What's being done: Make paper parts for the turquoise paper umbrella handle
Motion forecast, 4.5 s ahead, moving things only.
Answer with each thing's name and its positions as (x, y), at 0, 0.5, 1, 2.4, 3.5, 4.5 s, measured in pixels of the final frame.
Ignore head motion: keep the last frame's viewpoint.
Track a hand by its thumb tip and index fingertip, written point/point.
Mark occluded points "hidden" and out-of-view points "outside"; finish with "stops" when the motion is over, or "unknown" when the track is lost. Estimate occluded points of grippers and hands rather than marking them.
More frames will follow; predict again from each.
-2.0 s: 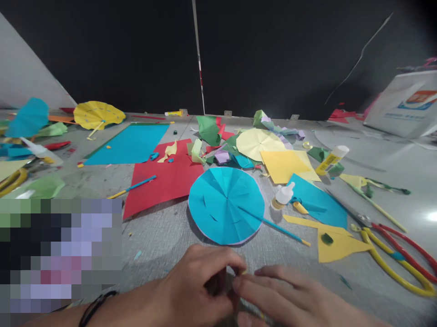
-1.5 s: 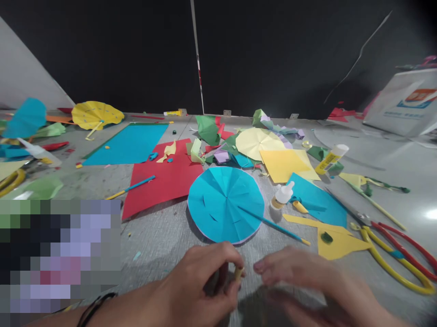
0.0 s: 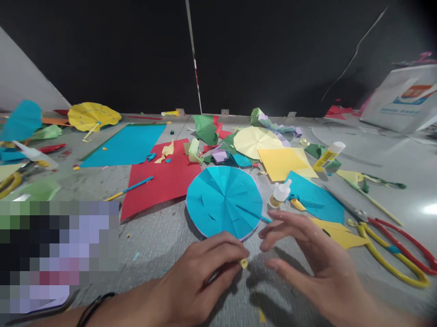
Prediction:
small yellow paper roll: (244, 263) (239, 276) (244, 267) (240, 258) (243, 268) hidden
left hand: (237, 266)/(255, 264) (230, 273)/(237, 281) (241, 272)/(251, 275) (235, 265)/(257, 257) (239, 275)/(254, 270) outside/(273, 317)
right hand: (269, 254)/(272, 216) (263, 262)/(260, 227) (263, 271)/(256, 245) (263, 272)/(254, 248) (266, 255)/(262, 233) (272, 257)/(264, 262)

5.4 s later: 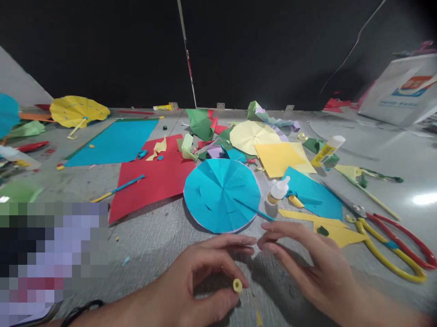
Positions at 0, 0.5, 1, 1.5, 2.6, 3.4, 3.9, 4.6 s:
small yellow paper roll: (237, 285) (237, 286) (237, 286) (238, 287) (225, 245) (216, 222) (216, 222) (220, 225)
rolled turquoise paper stick: (268, 217) (268, 217) (268, 217) (268, 217) (266, 225) (254, 237) (254, 237) (258, 240)
left hand: (239, 303)/(254, 296) (242, 301)/(254, 296) (241, 303)/(251, 297) (238, 302)/(248, 299) (227, 247)/(228, 248) (217, 227)/(224, 217) (217, 226)/(224, 219) (215, 228)/(224, 223)
right hand: (273, 244)/(264, 232) (270, 258)/(265, 228) (277, 254)/(265, 228) (274, 252)/(267, 222) (276, 231)/(264, 219) (274, 255)/(262, 247) (274, 254)/(261, 246) (277, 265)/(263, 256)

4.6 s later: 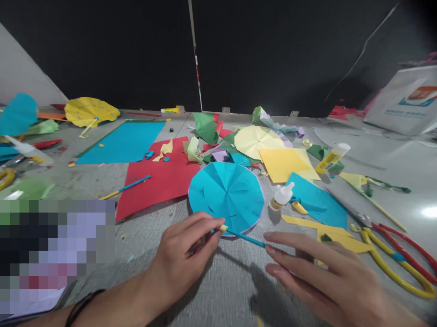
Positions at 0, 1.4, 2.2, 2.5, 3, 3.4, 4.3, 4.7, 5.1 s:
rolled turquoise paper stick: (262, 244) (269, 246) (273, 252) (276, 240) (268, 252) (266, 252) (265, 251) (269, 250) (268, 249)
left hand: (219, 231)/(228, 226) (222, 232)/(234, 222) (220, 235)/(230, 227) (224, 226)/(222, 228) (220, 222)/(218, 241) (219, 221)/(218, 241) (223, 219)/(220, 242) (222, 218)/(222, 241) (224, 220)/(227, 239)
right hand: (280, 270)/(266, 260) (292, 260)/(279, 262) (296, 273)/(281, 270) (299, 247)/(283, 250) (287, 260)/(277, 261) (285, 260)/(273, 263) (305, 285)/(270, 271) (280, 251)/(272, 260) (285, 256)/(272, 262)

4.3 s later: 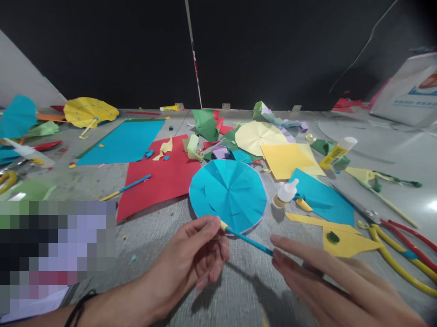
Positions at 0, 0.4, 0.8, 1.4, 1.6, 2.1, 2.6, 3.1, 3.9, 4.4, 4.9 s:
small yellow paper roll: (223, 225) (223, 227) (223, 225) (225, 232) (220, 221) (227, 242) (227, 248) (227, 248) (227, 248) (231, 243) (229, 236)
rolled turquoise paper stick: (269, 252) (273, 252) (272, 250) (275, 244) (272, 246) (274, 244) (271, 245) (271, 250) (272, 252) (274, 242) (279, 244)
left hand: (225, 219)/(222, 242) (224, 218)/(225, 241) (226, 220)/(230, 239) (217, 237)/(231, 232) (219, 230)/(228, 223) (231, 246)/(237, 239) (222, 233)/(229, 227) (223, 240)/(233, 247) (219, 242)/(232, 250) (226, 242)/(233, 249) (215, 237)/(237, 232)
right hand: (312, 287)/(274, 271) (285, 252)/(277, 261) (290, 256)/(276, 262) (285, 247)/(280, 256) (280, 247)/(276, 256) (282, 247)/(278, 256) (277, 247)/(276, 257) (275, 251)/(276, 261) (276, 250)/(276, 258) (276, 242)/(277, 252) (287, 252)/(286, 249)

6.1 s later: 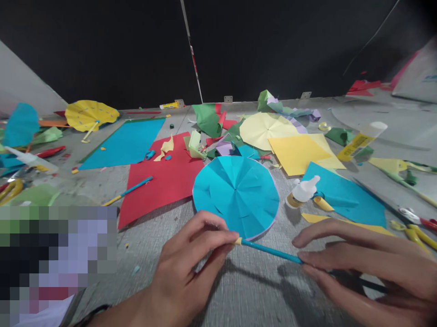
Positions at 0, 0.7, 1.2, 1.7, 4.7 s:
small yellow paper roll: (238, 241) (241, 247) (259, 305) outside hidden
rolled turquoise paper stick: (297, 260) (299, 260) (315, 284) (321, 298) (325, 318)
left hand: (225, 241)/(242, 243) (232, 252)/(247, 246) outside/(269, 299) outside outside
right hand: (309, 266)/(305, 273) (304, 274)/(310, 275) (323, 283)/(328, 285) (331, 304)/(333, 297) (339, 322)/(346, 318)

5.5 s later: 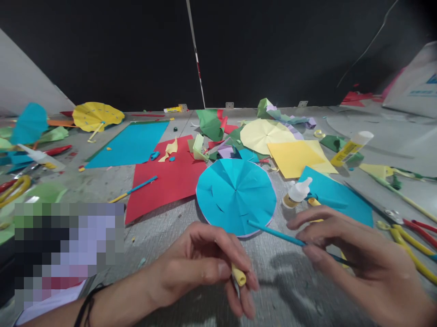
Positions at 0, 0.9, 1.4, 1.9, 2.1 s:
small yellow paper roll: (238, 276) (206, 250) (205, 258) (203, 264) (202, 263)
rolled turquoise paper stick: (297, 242) (287, 252) (287, 259) (290, 259) (289, 263)
left hand: (233, 272)/(247, 271) (247, 246)/(236, 243) (237, 252)/(233, 259) (233, 249)/(245, 259) (231, 254)/(235, 268)
right hand: (302, 248)/(302, 249) (296, 254)/(294, 261) (297, 259)/(292, 265) (294, 261)/(296, 265) (295, 263)/(292, 266)

